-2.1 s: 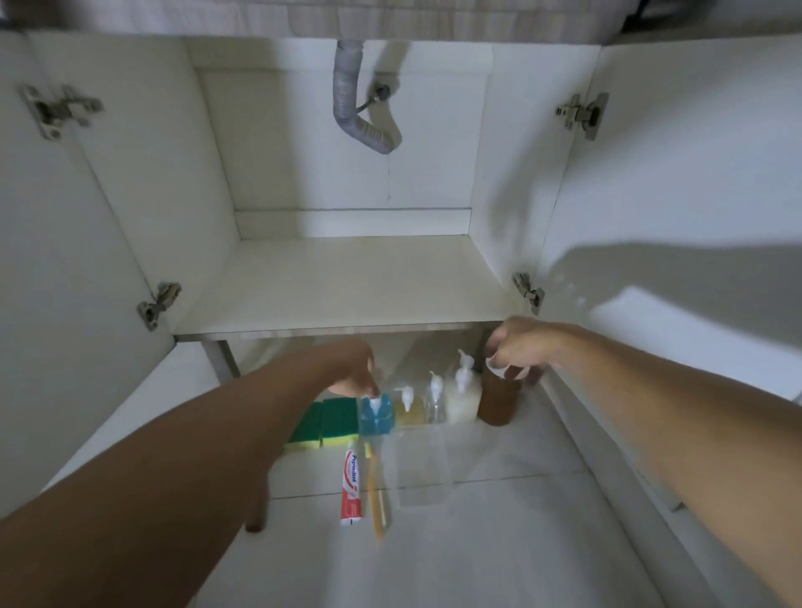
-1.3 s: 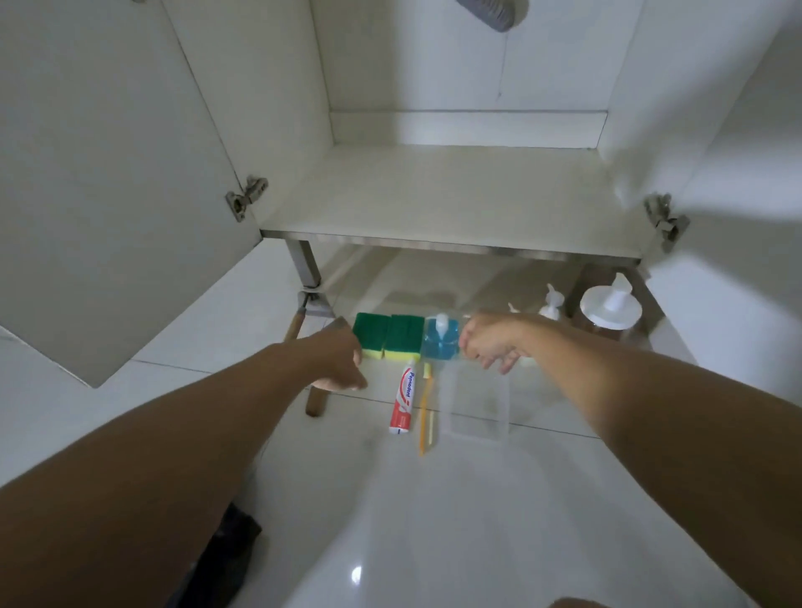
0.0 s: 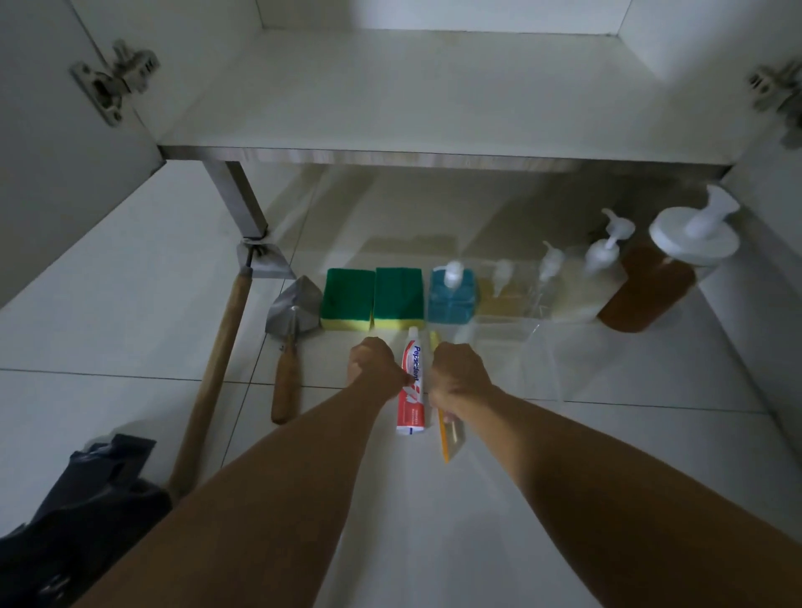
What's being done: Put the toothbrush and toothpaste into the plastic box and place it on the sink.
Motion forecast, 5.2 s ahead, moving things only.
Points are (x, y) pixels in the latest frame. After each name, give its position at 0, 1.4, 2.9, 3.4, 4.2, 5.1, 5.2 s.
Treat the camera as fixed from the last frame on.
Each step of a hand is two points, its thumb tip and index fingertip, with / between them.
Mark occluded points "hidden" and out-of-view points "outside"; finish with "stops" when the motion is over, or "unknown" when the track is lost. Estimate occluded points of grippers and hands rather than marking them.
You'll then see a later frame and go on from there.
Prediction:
red and white toothpaste tube: (411, 385) (515, 348) (522, 404) (527, 407) (586, 244) hidden hidden
yellow toothbrush: (441, 404) (554, 373) (558, 385) (555, 387) (649, 199) hidden hidden
clear plastic box: (516, 370) (516, 370) (516, 370) (564, 408) (699, 162) hidden hidden
left hand: (414, 373)/(385, 363) (513, 336)/(511, 328) (510, 371)/(494, 350) (520, 368)/(486, 330) (521, 212)/(493, 206) unknown
right hand: (418, 384)/(436, 370) (553, 375)/(551, 373) (571, 404)/(566, 400) (576, 383)/(582, 370) (749, 204)/(747, 210) unknown

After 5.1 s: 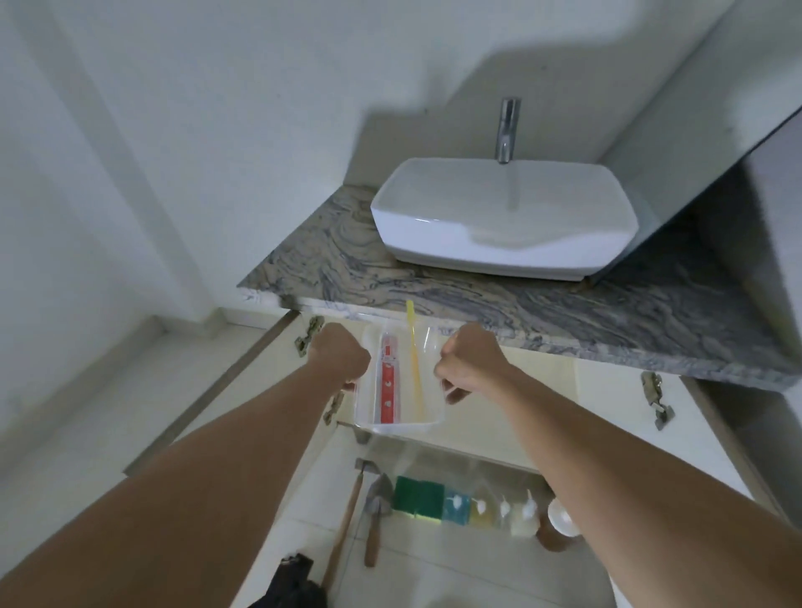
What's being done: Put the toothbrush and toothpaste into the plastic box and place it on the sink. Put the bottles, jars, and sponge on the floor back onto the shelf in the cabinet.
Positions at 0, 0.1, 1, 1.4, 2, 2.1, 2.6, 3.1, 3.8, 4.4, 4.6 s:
red and white toothpaste tube: (388, 379) (371, 347) (326, 252) (327, 247) (327, 247) (327, 247) (327, 247) hidden hidden hidden hidden
yellow toothbrush: (415, 361) (398, 332) (345, 245) (346, 239) (346, 239) (346, 239) (346, 239) hidden hidden hidden hidden
clear plastic box: (401, 376) (382, 346) (332, 253) (330, 250) (332, 246) (332, 246) (332, 246) hidden hidden hidden hidden
left hand: (357, 364)/(356, 364) (340, 337)/(339, 337) (304, 250)/(312, 238) (310, 245)/(310, 232) (370, 275)/(368, 277) (389, 287)/(389, 289) (498, 374)/(494, 363) (520, 493)/(511, 481) (535, 520)/(534, 517) (554, 532)/(552, 520) (557, 533)/(554, 519)
right hand: (447, 370)/(444, 375) (424, 341)/(423, 345) (354, 264)/(355, 261) (345, 257)/(344, 248) (412, 277)/(422, 276) (431, 287)/(442, 287) (545, 372)/(553, 374) (570, 492)/(577, 493) (554, 549)/(563, 537) (559, 542)/(565, 515) (556, 533)/(561, 519)

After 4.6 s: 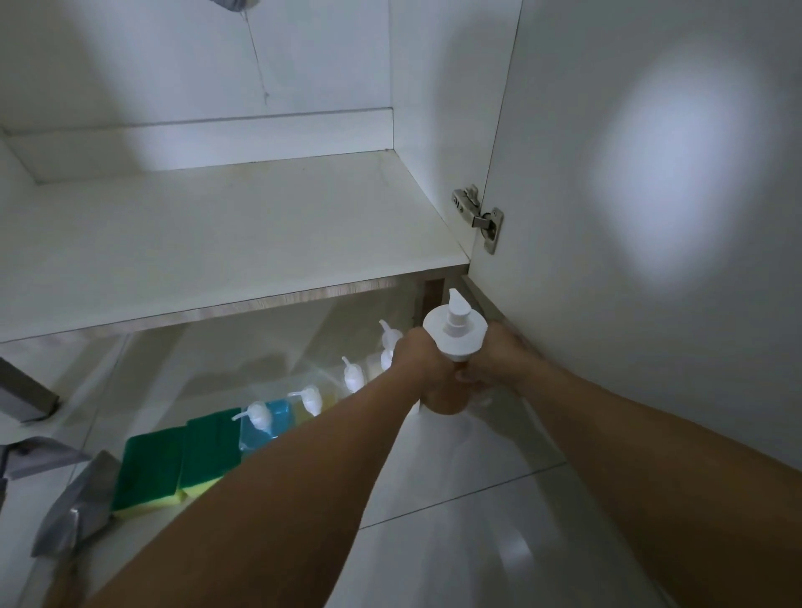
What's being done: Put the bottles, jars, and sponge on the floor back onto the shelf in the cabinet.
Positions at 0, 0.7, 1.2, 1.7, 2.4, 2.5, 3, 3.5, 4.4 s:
large amber pump jar: (450, 369) (451, 260) (372, 164) (360, 142) (377, 137) (377, 135) (385, 133) stops
left hand: (455, 363)/(443, 349) (431, 243)/(412, 195) (337, 141)/(322, 116) (330, 120)/(319, 97) (359, 112)/(346, 100) (360, 117)/(350, 99) (370, 148)/(366, 129) (378, 146)/(367, 126) (353, 186)/(357, 188)
right hand: (454, 367)/(455, 342) (461, 251)/(467, 218) (354, 138)/(359, 117) (347, 110)/(353, 89) (382, 89)/(381, 69) (383, 77)/(381, 66) (387, 77)/(386, 70) (389, 60)/(391, 58) (393, 161)/(390, 174)

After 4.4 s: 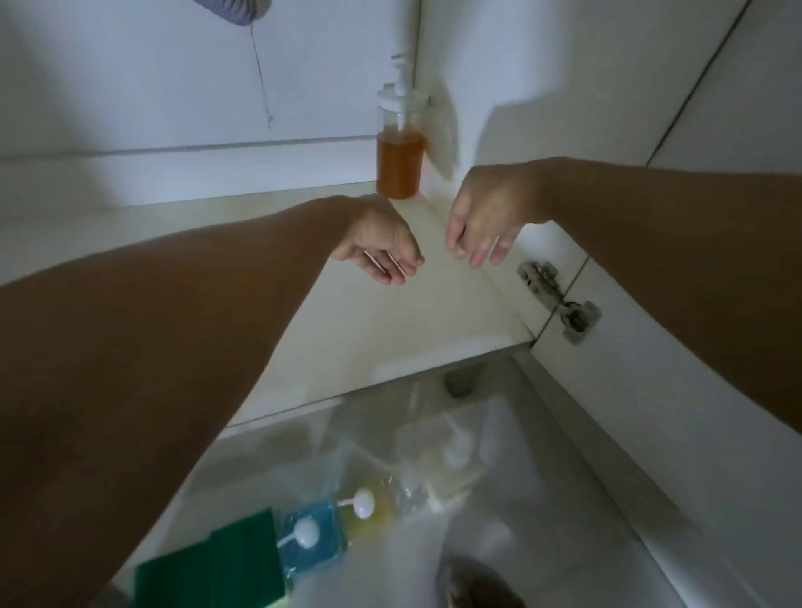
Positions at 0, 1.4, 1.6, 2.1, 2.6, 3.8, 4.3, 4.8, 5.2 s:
cream white pump bottle: (451, 471) (446, 473) (462, 481) (508, 412) (481, 266) (417, 184) (411, 177) stops
small clear pump bottle: (406, 489) (412, 492) (419, 492) (422, 429) (386, 323) (396, 217) (400, 217) (401, 216) (421, 203)
left hand: (417, 271)/(415, 266) (420, 513)/(407, 457) (423, 520)/(415, 457) (435, 454)/(423, 380) (401, 330)/(382, 274) (406, 216)/(389, 195) (412, 212)/(392, 188) (412, 224)/(387, 200) (413, 214)/(399, 209)
right hand: (467, 243)/(457, 253) (438, 502)/(457, 450) (457, 510)/(468, 451) (548, 432)/(521, 392) (503, 271)/(497, 244) (441, 149)/(436, 138) (423, 171)/(423, 138) (435, 155)/(431, 153) (424, 187)/(435, 180)

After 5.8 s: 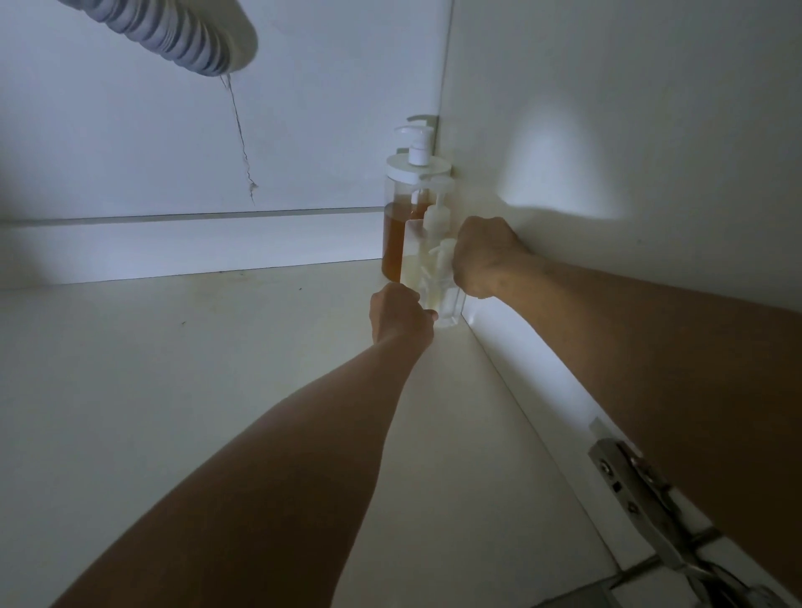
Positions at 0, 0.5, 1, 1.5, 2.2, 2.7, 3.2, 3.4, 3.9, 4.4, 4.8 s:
yellow square pump bottle: outside outside outside outside outside outside outside outside (541, 499) (497, 396) (471, 350)
blue square pump bottle: outside outside outside outside outside outside outside outside (371, 513) (398, 412) (411, 381)
left hand: (432, 305)/(409, 294) (403, 359)/(376, 332) outside/(289, 597) outside outside outside outside outside outside/(362, 468) (415, 450)/(396, 367) (424, 410)/(395, 343)
right hand: (473, 266)/(468, 264) (477, 261)/(472, 258) (385, 524)/(378, 499) outside outside outside outside outside (605, 606)/(529, 426) (512, 436)/(494, 363) (478, 367)/(466, 309)

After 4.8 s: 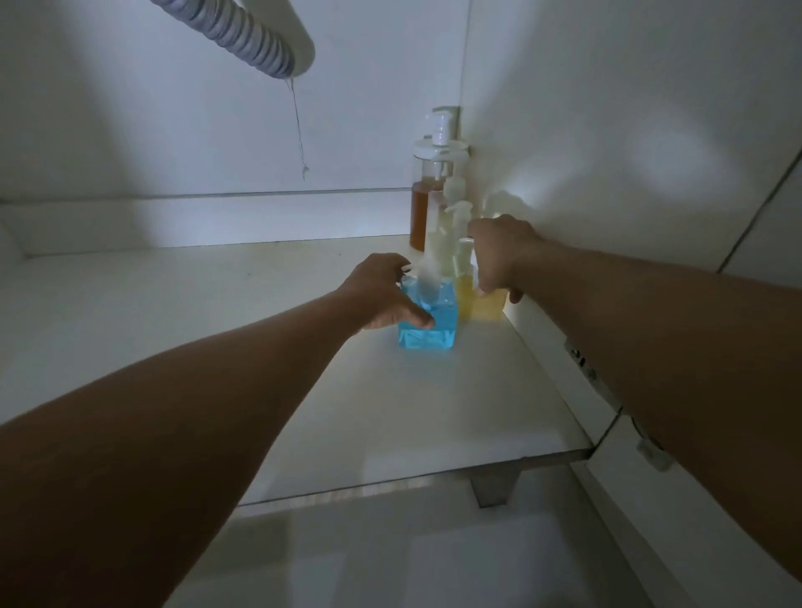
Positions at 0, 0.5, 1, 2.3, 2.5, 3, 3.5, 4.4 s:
yellow square pump bottle: (480, 291) (463, 272) stops
blue square pump bottle: (429, 315) (448, 306) (495, 304) (493, 289) stops
left hand: (435, 322)/(414, 277) (456, 318)/(427, 298) (492, 324)/(466, 293) outside/(153, 591) outside outside outside outside
right hand: (482, 295)/(474, 251) (486, 249)/(488, 244) (507, 255)/(508, 248) (364, 470)/(370, 454) (285, 571)/(308, 537) outside outside outside

